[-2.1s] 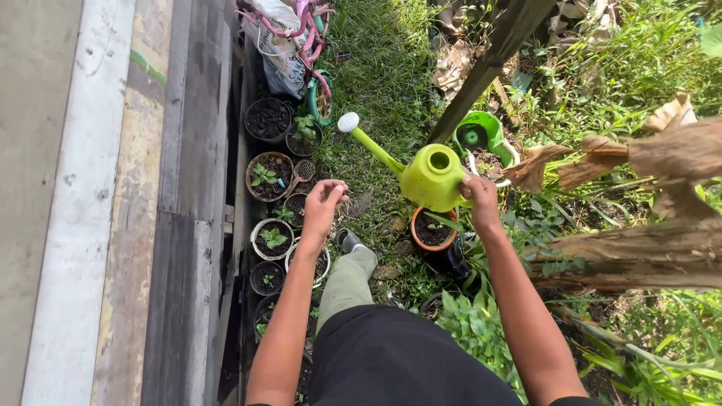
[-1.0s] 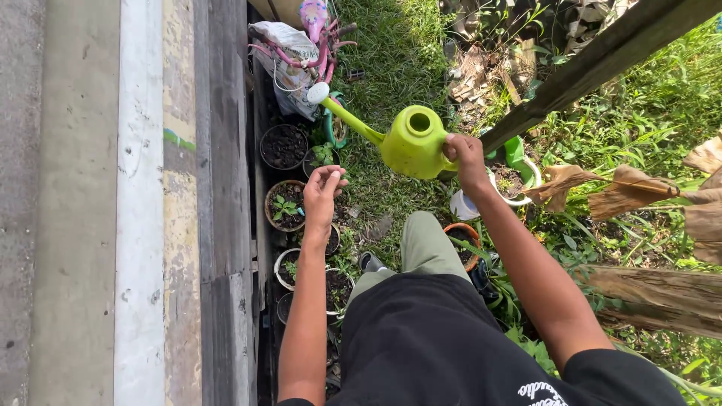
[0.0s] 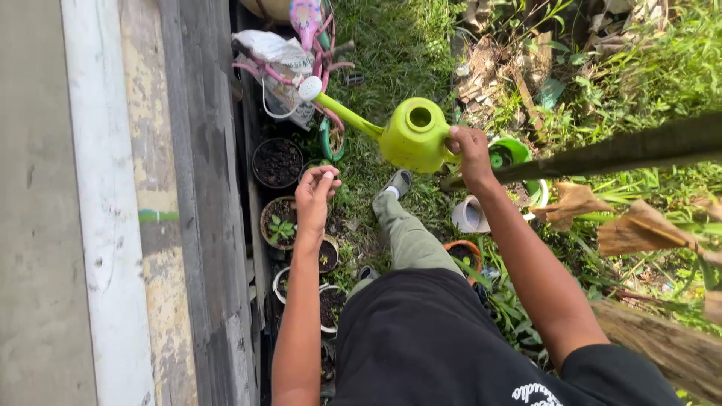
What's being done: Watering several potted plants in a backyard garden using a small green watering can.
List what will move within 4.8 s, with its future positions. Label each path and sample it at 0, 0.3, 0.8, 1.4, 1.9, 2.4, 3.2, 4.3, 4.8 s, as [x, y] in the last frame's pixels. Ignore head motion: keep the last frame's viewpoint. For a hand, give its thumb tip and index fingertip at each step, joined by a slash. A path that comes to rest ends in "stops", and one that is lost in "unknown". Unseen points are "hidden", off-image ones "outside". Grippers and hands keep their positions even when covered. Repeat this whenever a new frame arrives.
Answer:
green watering can: [415, 136] [434, 70] outside outside outside outside outside outside outside
left hand: [328, 173]/[332, 169] [354, 94]/[355, 93] [372, 16]/[372, 16] outside outside outside outside outside outside
right hand: [454, 130]/[459, 150] [477, 58]/[476, 85] outside/[494, 12] outside outside outside outside outside outside

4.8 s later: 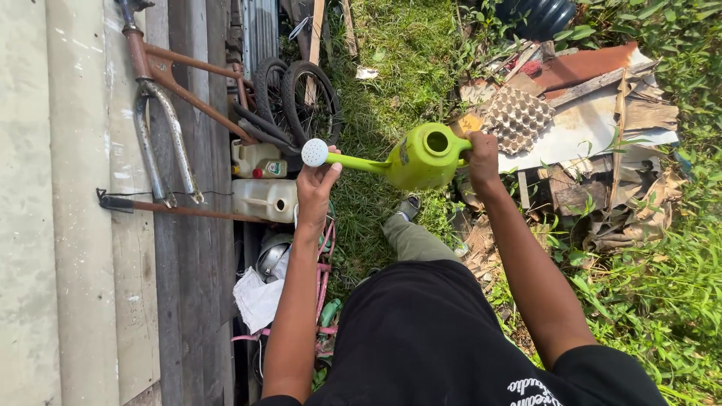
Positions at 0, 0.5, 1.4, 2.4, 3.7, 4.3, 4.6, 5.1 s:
green watering can: [424, 157] [465, 59] outside outside outside outside outside outside
left hand: [338, 166]/[331, 148] [390, 89]/[389, 69] outside outside outside outside outside outside
right hand: [471, 131]/[459, 150] [508, 15]/[492, 35] outside outside outside outside outside outside

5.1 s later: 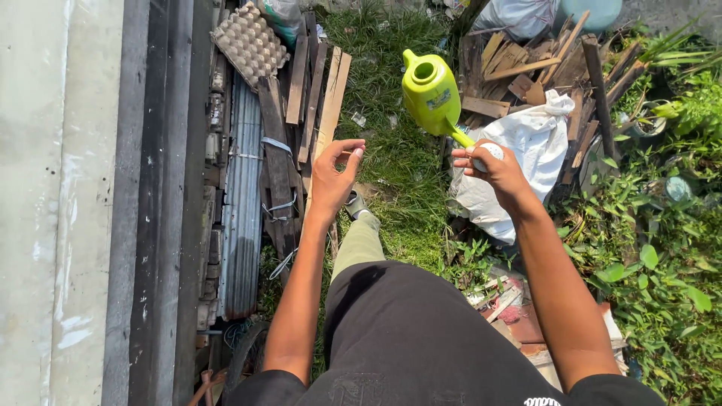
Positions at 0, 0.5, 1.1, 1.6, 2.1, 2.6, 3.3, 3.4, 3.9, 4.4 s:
green watering can: [431, 95] [401, 18] outside outside outside outside outside outside outside outside
left hand: [360, 152]/[362, 142] [331, 67]/[333, 59] [325, 12]/[326, 6] outside outside outside outside outside outside outside
right hand: [472, 147]/[467, 152] [449, 73]/[447, 76] outside outside outside outside outside outside outside outside

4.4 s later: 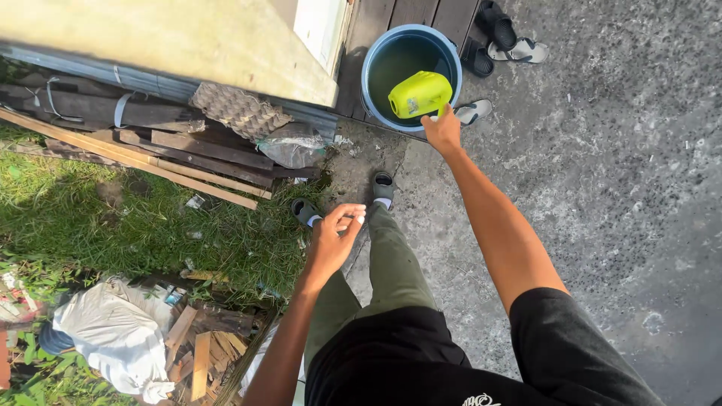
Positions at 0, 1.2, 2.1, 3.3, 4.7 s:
green watering can: [421, 95] [416, 81] [423, 91] [407, 133] [127, 342]
left hand: [361, 217]/[363, 208] [376, 197]/[377, 189] [378, 193]/[379, 185] [348, 204]/[345, 189] [136, 367]/[132, 367]
right hand: [425, 116]/[445, 102] [413, 115]/[435, 87] [417, 123]/[438, 96] [514, 140]/[485, 130] [176, 357]/[173, 339]

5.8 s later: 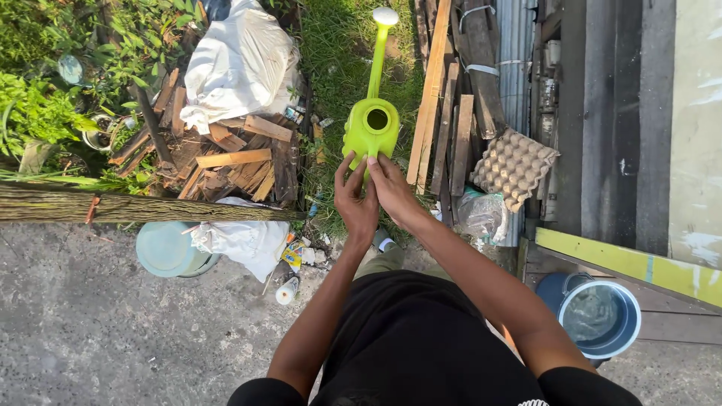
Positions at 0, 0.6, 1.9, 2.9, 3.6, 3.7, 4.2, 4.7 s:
green watering can: [372, 131] [304, 132] outside outside outside outside outside outside
left hand: [370, 177]/[364, 157] [290, 181]/[293, 169] outside outside outside outside outside outside
right hand: [372, 159]/[360, 155] [321, 155]/[316, 159] outside outside outside outside outside outside

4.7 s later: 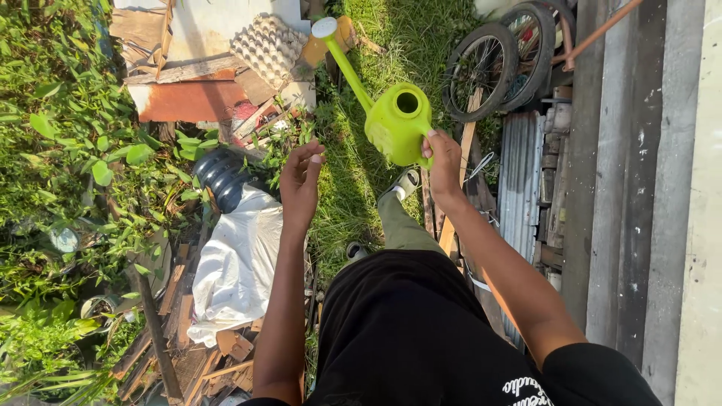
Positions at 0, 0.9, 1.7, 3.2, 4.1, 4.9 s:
green watering can: [398, 124] outside outside outside outside outside
left hand: [317, 158]/[316, 144] [404, 8]/[403, 0] outside outside outside outside
right hand: [431, 135]/[428, 151] [535, 6]/[527, 26] outside outside outside outside

